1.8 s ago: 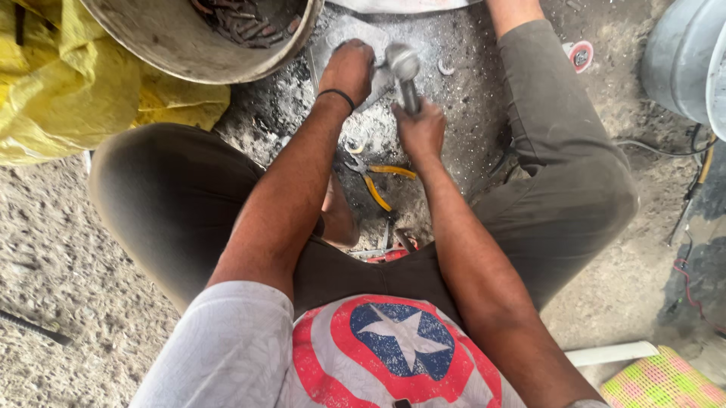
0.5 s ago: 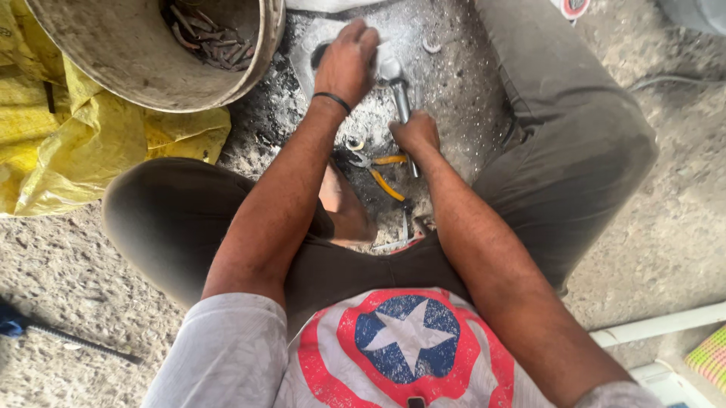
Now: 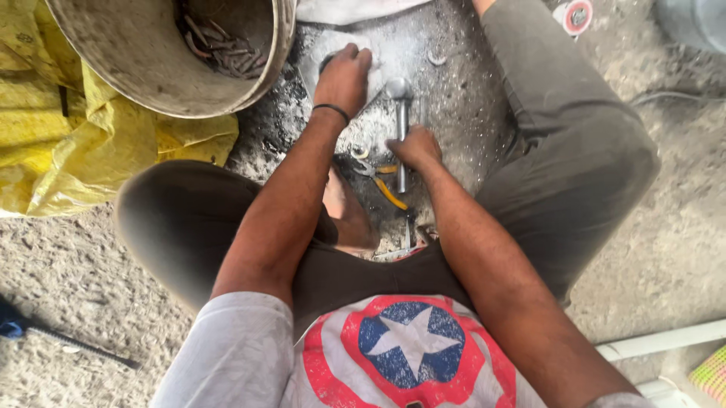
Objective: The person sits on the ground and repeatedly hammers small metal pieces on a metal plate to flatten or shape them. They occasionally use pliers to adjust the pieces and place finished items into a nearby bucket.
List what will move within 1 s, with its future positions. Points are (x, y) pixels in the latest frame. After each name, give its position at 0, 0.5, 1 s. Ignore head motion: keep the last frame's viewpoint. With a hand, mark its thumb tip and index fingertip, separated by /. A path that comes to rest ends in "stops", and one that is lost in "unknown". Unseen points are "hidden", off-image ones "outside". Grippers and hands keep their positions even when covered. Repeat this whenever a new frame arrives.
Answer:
left hand: (362, 66)/(366, 60) (385, 73)/(380, 69) (385, 117)/(385, 116)
right hand: (387, 140)/(402, 136) (404, 71)/(388, 82) (418, 63)/(414, 69)

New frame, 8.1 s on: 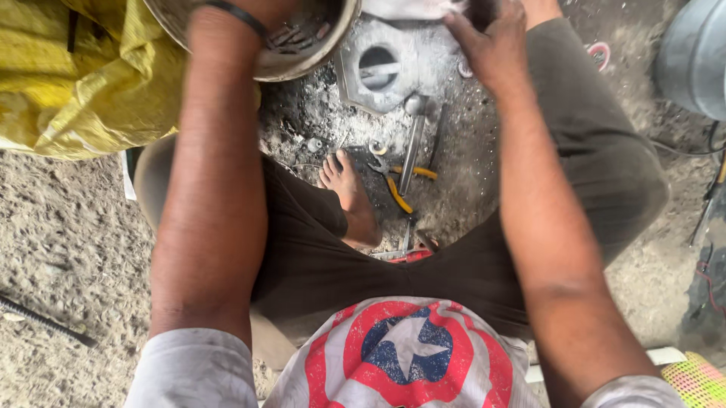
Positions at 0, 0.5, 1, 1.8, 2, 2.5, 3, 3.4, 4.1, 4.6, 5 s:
steel hammer: (414, 136) (414, 136) (414, 136) (412, 138) (428, 107) (418, 86) (412, 92) (417, 90) (412, 90) (416, 97) (421, 102)
small curved copper tube piece: (464, 71) (466, 65) (401, 30) (385, 67) (387, 66) (389, 75) (387, 78) (391, 66) (384, 77) (385, 77) (393, 74)
right hand: (450, 24)/(462, 15) (464, 77)/(474, 66) (400, 36)/(413, 20) (401, 139)/(411, 139) (416, 106)/(418, 114) (408, 84)/(413, 93) (404, 85)/(421, 86) (413, 94)/(413, 102) (405, 95)/(407, 107) (404, 97)/(422, 102) (414, 105)/(416, 110)

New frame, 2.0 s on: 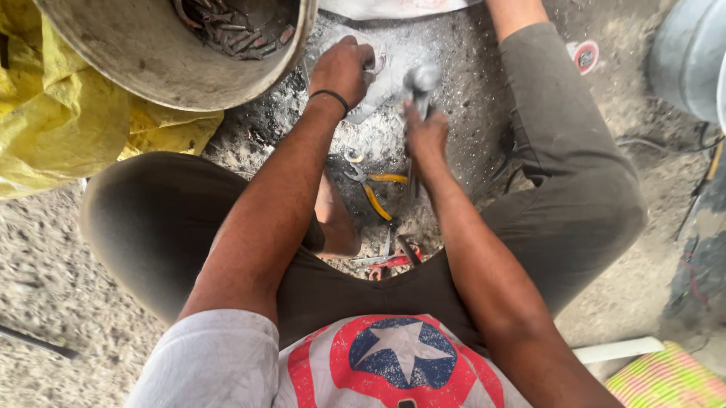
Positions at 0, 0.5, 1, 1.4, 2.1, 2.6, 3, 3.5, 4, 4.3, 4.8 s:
steel hammer: (421, 105) (411, 84) (405, 91) (410, 89) (405, 88) (409, 96) (414, 101) (461, 93) (443, 82) (434, 84) (451, 84)
small curved copper tube piece: (379, 65) (381, 73) (379, 76) (383, 65) (376, 75) (377, 75) (386, 72) (387, 65) (388, 61) (395, 65) (399, 77)
left hand: (372, 75)/(368, 66) (373, 80)/(372, 71) (370, 74)/(372, 69) (375, 78)/(372, 70) (364, 70)/(369, 69) (363, 72)/(368, 62) (366, 70)/(363, 56) (380, 80)/(375, 63) (377, 62)/(376, 60) (383, 75)/(377, 63) (384, 69)/(388, 65)
right hand: (409, 105)/(411, 113) (401, 83)/(405, 92) (397, 84)/(413, 84) (405, 92)/(406, 101) (397, 93)/(399, 105) (397, 95)/(414, 100) (407, 103)/(409, 109) (448, 91)/(442, 114) (425, 88)/(425, 109) (416, 91)/(417, 112) (429, 91)/(434, 99)

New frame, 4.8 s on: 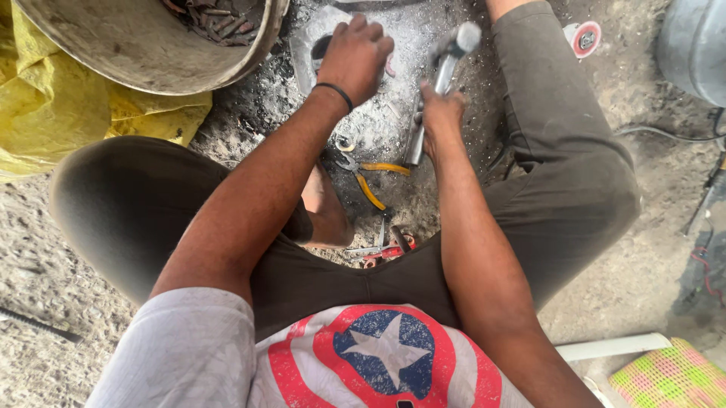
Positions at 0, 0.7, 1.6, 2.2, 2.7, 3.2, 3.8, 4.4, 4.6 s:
steel hammer: (444, 77) (435, 87) (391, 54) (422, 38) (411, 29) (399, 42) (421, 32) (400, 52) (382, 66)
small curved copper tube piece: (390, 68) hidden (356, 34) (356, 38) (356, 33) (358, 38) (360, 34) (362, 36) (356, 39)
left hand: (375, 59)/(379, 55) (402, 70)/(405, 58) (346, 38)/(340, 32) stops
right hand: (422, 83)/(427, 92) (420, 84)/(421, 92) (372, 75)/(388, 70) (393, 60)/(401, 53) (388, 54)/(398, 47) (386, 61)/(392, 73) (397, 58)/(400, 64) (376, 69)/(393, 72) (370, 79)/(381, 95)

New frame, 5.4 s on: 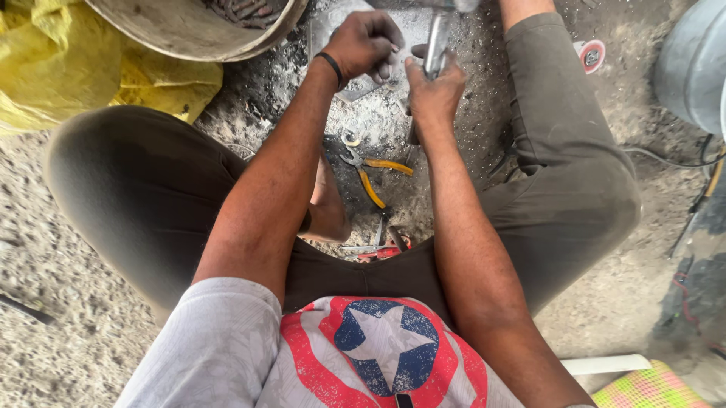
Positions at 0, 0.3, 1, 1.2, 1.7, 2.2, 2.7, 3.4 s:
steel hammer: (437, 45) (433, 42) (435, 45) (435, 53) (445, 37) (421, 36) (402, 65) (423, 53)
small curved copper tube piece: (394, 54) (402, 61) (371, 31) (375, 34) (373, 34) (371, 29) (375, 37) (377, 35)
left hand: (390, 45)/(396, 41) (401, 61)/(400, 47) (368, 35)/(360, 27) (364, 40)/(359, 31) (367, 38)/(357, 34) (361, 36)/(356, 31) (372, 38)/(362, 36) (361, 40)/(358, 37)
right hand: (410, 63)/(417, 57) (410, 63)/(413, 62) (418, 59)/(424, 67) (411, 64)/(416, 64) (420, 56)/(427, 58) (406, 56)/(415, 66) (395, 78)/(400, 91) (404, 65)/(407, 77)

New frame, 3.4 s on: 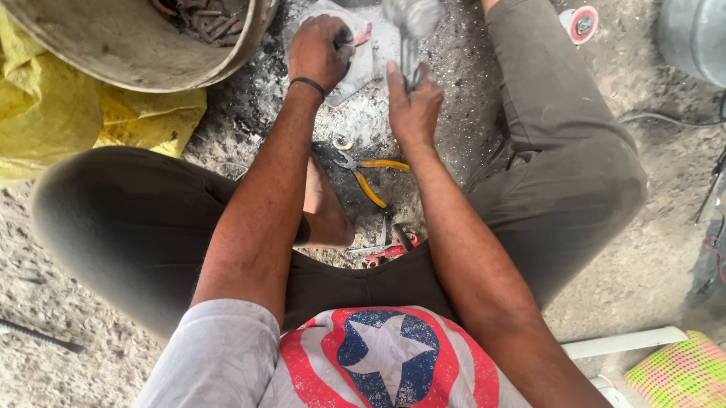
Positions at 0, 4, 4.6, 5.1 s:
steel hammer: (410, 52) (428, 108) stops
small curved copper tube piece: (363, 37) (360, 59) (366, 58) (373, 38)
right hand: (392, 67)/(398, 77) (372, 67)/(376, 56) (374, 66)/(383, 60) (398, 115)/(397, 109)

